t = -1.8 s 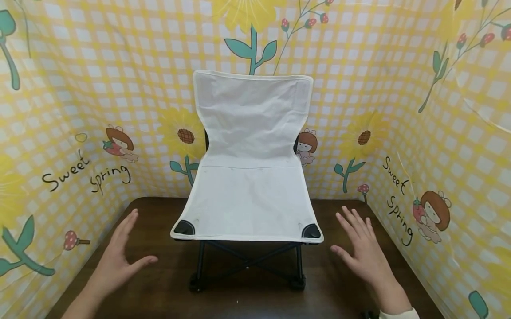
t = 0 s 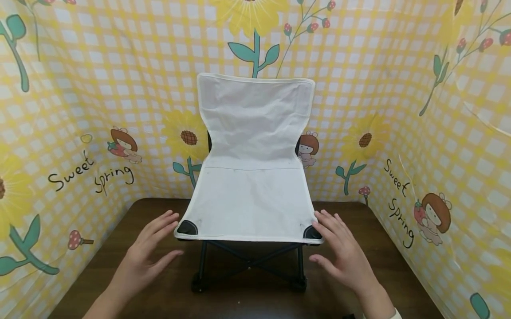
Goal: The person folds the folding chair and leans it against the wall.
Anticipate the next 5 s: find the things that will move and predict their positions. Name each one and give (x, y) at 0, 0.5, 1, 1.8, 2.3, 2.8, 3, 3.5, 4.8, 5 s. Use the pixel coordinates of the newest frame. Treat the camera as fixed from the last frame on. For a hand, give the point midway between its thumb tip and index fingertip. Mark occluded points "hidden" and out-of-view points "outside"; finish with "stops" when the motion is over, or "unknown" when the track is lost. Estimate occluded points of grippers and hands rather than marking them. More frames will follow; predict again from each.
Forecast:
left hand: (172, 237) (183, 238) (190, 238) (191, 237) (192, 232) (195, 227) (197, 225) (201, 219) (213, 204) (215, 204)
right hand: (303, 239) (296, 239) (294, 239) (295, 238) (293, 233) (291, 230) (290, 227) (286, 223) (273, 207) (270, 206)

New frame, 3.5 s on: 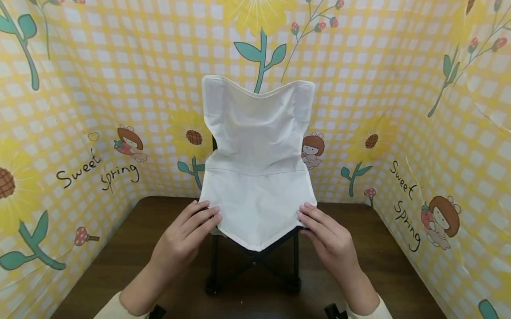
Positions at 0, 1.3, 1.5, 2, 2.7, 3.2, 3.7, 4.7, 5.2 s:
left hand: (207, 218) (219, 204) (220, 203) (223, 199) (229, 194) (235, 191) (236, 189) (241, 184) (243, 184)
right hand: (291, 224) (278, 208) (275, 207) (270, 203) (260, 199) (258, 195) (254, 193) (250, 188) (250, 187)

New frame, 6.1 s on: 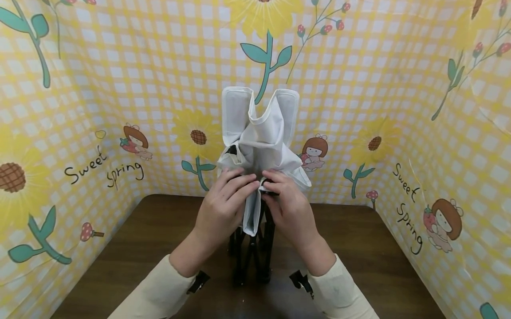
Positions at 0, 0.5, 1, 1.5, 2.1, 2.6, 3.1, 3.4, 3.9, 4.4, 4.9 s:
left hand: (244, 186) (243, 187) (239, 189) (229, 192) (207, 195) (202, 204) (204, 211) (205, 216) (210, 224) (213, 230) (218, 236)
right hand: (255, 189) (256, 190) (256, 190) (267, 192) (294, 193) (297, 197) (297, 203) (294, 207) (288, 213) (283, 220) (278, 226)

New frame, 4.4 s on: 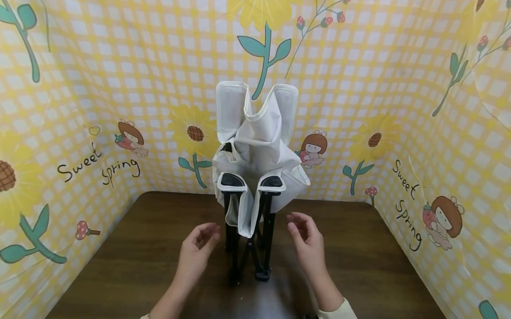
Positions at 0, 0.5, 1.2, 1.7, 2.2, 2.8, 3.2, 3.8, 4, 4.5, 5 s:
white folding chair: (255, 173) (255, 173) (255, 173) (255, 173) (256, 173) (256, 173) (257, 172) (257, 169) (258, 168) (258, 165) (258, 163)
left hand: (210, 229) (216, 234) (222, 236) (227, 237) (229, 237) (231, 238) (232, 237) (234, 233) (235, 231) (235, 227) (236, 224)
right hand: (281, 218) (276, 224) (271, 229) (265, 232) (259, 233) (258, 235) (258, 234) (259, 229) (259, 228) (259, 225) (258, 222)

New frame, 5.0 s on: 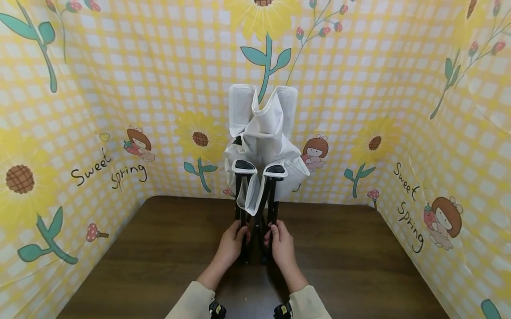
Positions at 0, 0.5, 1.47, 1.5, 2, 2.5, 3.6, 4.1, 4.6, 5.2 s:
white folding chair: (261, 166) (261, 164) (261, 159) (261, 159) (262, 157) (261, 155) (261, 152) stops
left hand: (240, 225) (240, 223) (241, 217) (241, 217) (240, 214) (241, 212) (240, 206) (240, 204) stops
right hand: (262, 223) (262, 220) (262, 214) (262, 214) (262, 211) (262, 209) (261, 205) (261, 203) stops

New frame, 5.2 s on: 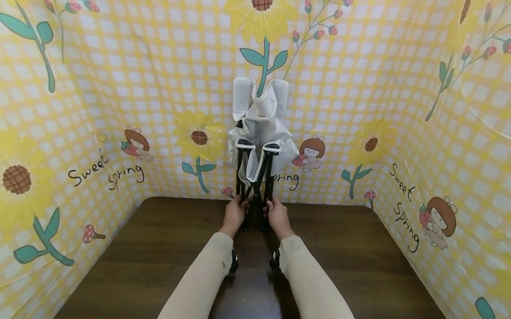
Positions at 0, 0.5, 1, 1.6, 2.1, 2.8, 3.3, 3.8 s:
left hand: (238, 200) (238, 199) (238, 198) (236, 199) (231, 202) (229, 210) (231, 214) (229, 220)
right hand: (259, 200) (259, 199) (259, 197) (258, 199) (261, 201) (262, 203) (263, 210) (266, 213)

